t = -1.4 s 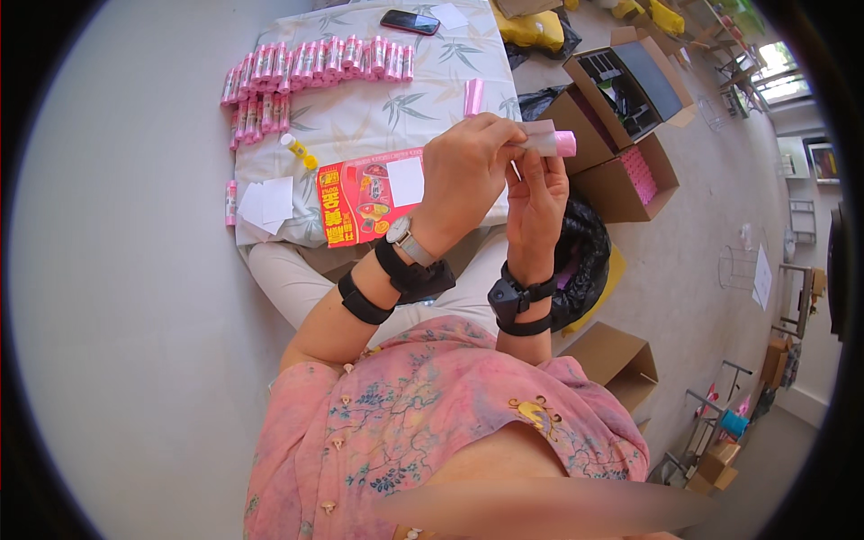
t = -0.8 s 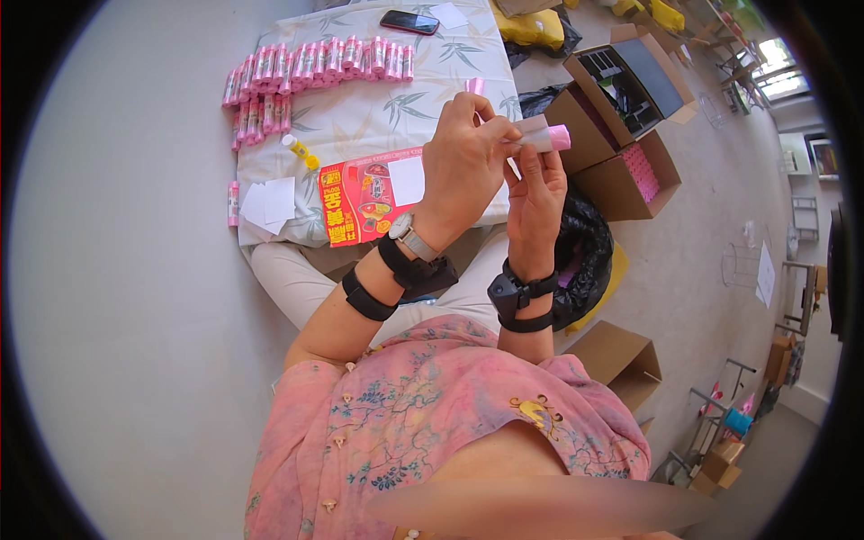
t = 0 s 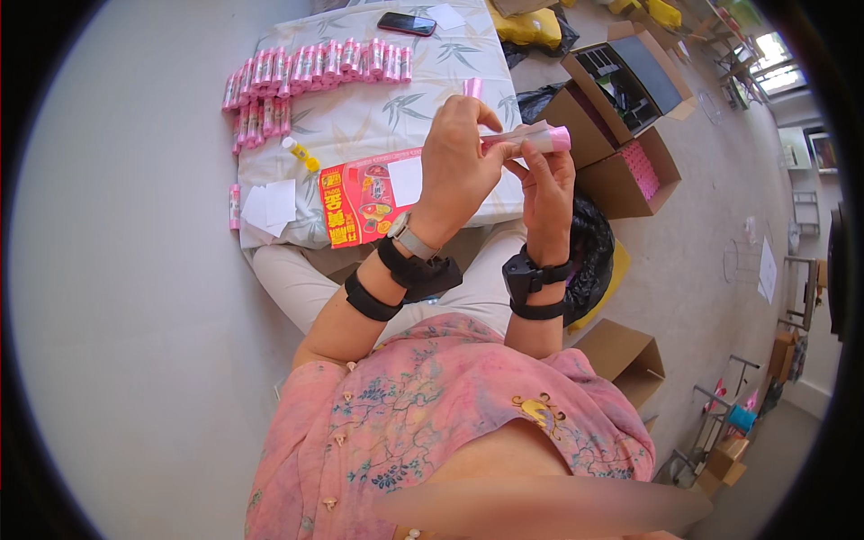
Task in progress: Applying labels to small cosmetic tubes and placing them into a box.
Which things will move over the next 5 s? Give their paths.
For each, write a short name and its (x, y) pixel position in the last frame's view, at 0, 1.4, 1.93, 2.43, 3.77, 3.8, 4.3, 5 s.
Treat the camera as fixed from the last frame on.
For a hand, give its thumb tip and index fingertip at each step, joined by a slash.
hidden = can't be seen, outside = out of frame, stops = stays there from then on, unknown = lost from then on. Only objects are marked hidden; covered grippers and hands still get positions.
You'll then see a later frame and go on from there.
pink roll with label: (532, 142) (533, 152) (513, 157) (507, 154) (482, 149) (479, 150) (457, 159) (433, 139)
left hand: (506, 141)/(501, 118) (485, 169)/(511, 151) (471, 168)/(491, 152) (459, 173)/(483, 156) (447, 169)/(451, 145) (446, 169)/(449, 144) (435, 175)/(432, 147) (420, 152)/(410, 140)
right hand: (528, 144)/(528, 126) (518, 162)/(506, 134) (509, 144)/(491, 134) (520, 140)/(495, 134) (490, 157)/(509, 121) (488, 160)/(498, 127) (470, 173)/(475, 148) (439, 165)/(459, 153)

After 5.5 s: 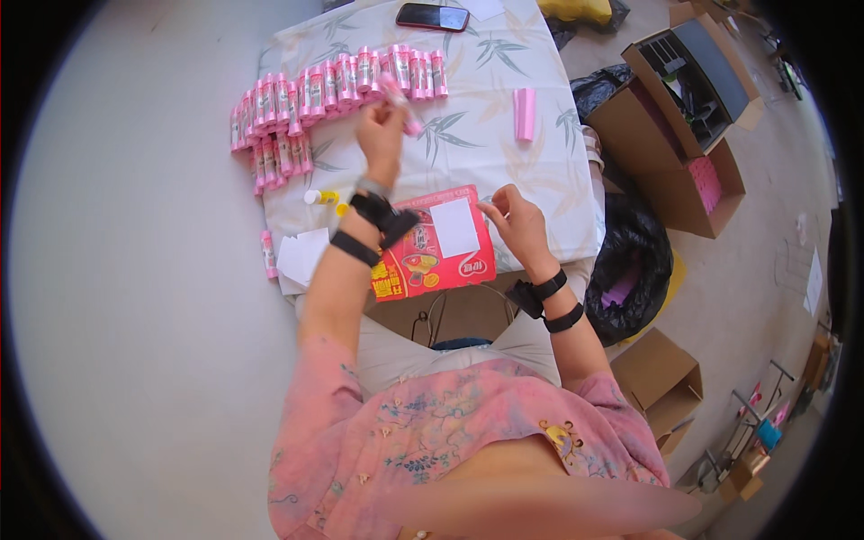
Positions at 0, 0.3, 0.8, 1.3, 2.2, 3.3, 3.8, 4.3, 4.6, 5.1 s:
pink roll with label: (398, 104) (371, 66) (367, 67) hidden hidden hidden hidden hidden hidden hidden
pink plastic bag roll: (524, 113) (524, 113) (526, 114) (478, 180) (480, 337) (501, 339) (504, 363) (494, 355) (491, 310) (520, 282)
left hand: (405, 107)/(395, 103) (379, 70)/(360, 69) (421, 146)/(408, 127) (465, 219)/(449, 189) (459, 330)/(433, 322) (464, 320)/(446, 279) (460, 337)/(454, 334) (443, 323)/(440, 321) (441, 263)/(440, 242) (495, 306)/(489, 267)
right hand: (481, 206)/(500, 202) (529, 151)/(538, 143) (524, 123)/(539, 118) (492, 196)/(486, 171) (475, 328)/(485, 277) (505, 312)/(494, 276) (493, 328)/(495, 280) (485, 320)/(485, 276) (489, 290)/(476, 263) (529, 263)/(508, 255)

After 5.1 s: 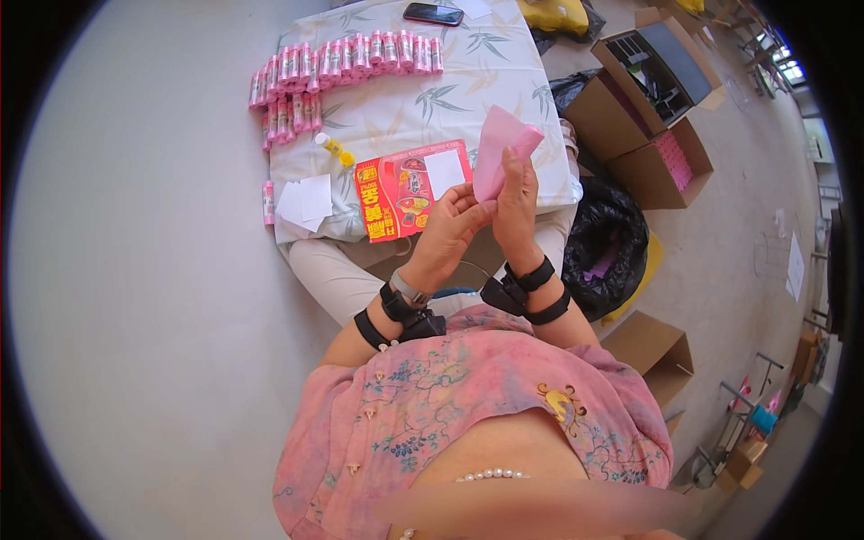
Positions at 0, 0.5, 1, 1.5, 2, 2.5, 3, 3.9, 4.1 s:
pink plastic bag roll: (505, 159) (492, 158) (475, 159) (467, 163) (460, 172) (459, 184) (457, 192) (453, 196) (449, 185)
left hand: (484, 202)/(477, 181) (473, 184)/(479, 168) (460, 185)/(451, 159) (443, 180)/(440, 160) (434, 176)/(436, 166) (441, 192)/(435, 180) (431, 194)/(426, 183) (437, 205)/(439, 194) (434, 194)/(433, 183)
right hand: (511, 150)/(494, 151) (495, 152)/(480, 151) (486, 152)/(489, 147) (480, 154)/(479, 155) (478, 163)/(480, 169) (485, 172)/(484, 175) (479, 186)/(479, 178) (471, 197)/(465, 187) (466, 187)/(461, 176)

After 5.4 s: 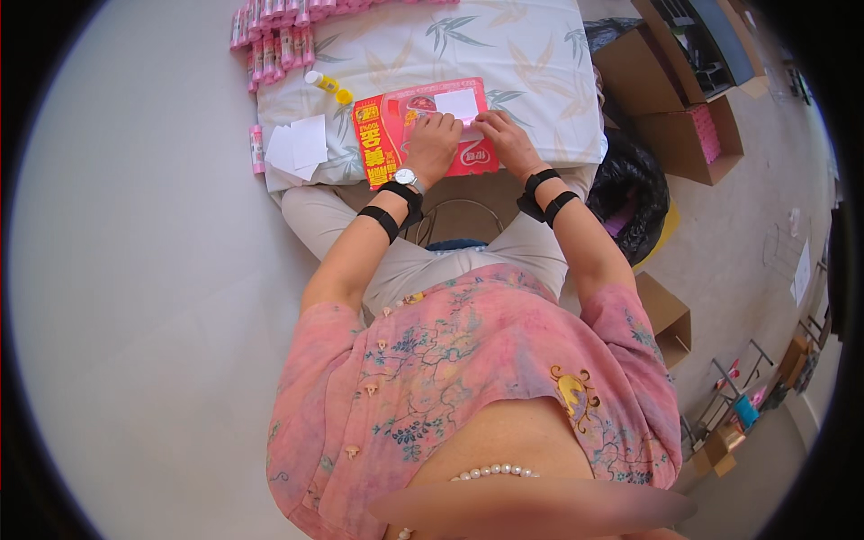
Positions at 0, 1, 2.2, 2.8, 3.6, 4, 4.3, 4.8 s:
pink plastic bag roll: (463, 124) (466, 125) (463, 125) (459, 115) (467, 114) (472, 112) (470, 111) (467, 106)
left hand: (455, 144)/(456, 131) (458, 138)/(458, 130) (454, 126)/(451, 118) (448, 117)/(444, 113) (462, 131)/(469, 112) (461, 122)/(468, 106) (461, 121)/(468, 106) (462, 115)/(462, 102)
right hand: (490, 139)/(477, 124) (491, 134)/(480, 123) (484, 125)/(482, 119) (471, 113)/(472, 108) (487, 117)/(481, 102) (489, 117)/(489, 101) (481, 143)/(479, 126) (472, 146)/(472, 124)

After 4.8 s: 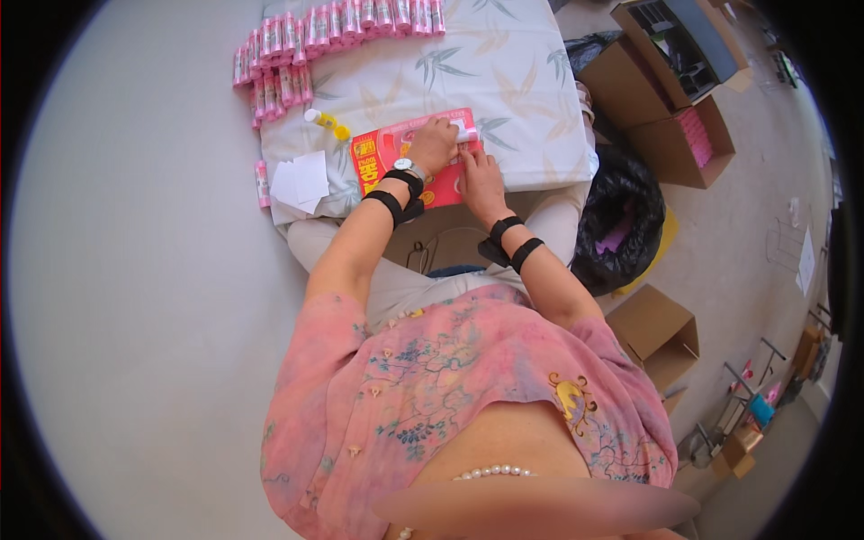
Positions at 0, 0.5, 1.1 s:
pink plastic bag roll: (459, 136) (431, 118) (386, 115)
white-backed paper label: (458, 127) (440, 120) (396, 111)
left hand: (455, 145)/(454, 132) (434, 119)/(434, 113) (382, 113)/(388, 114)

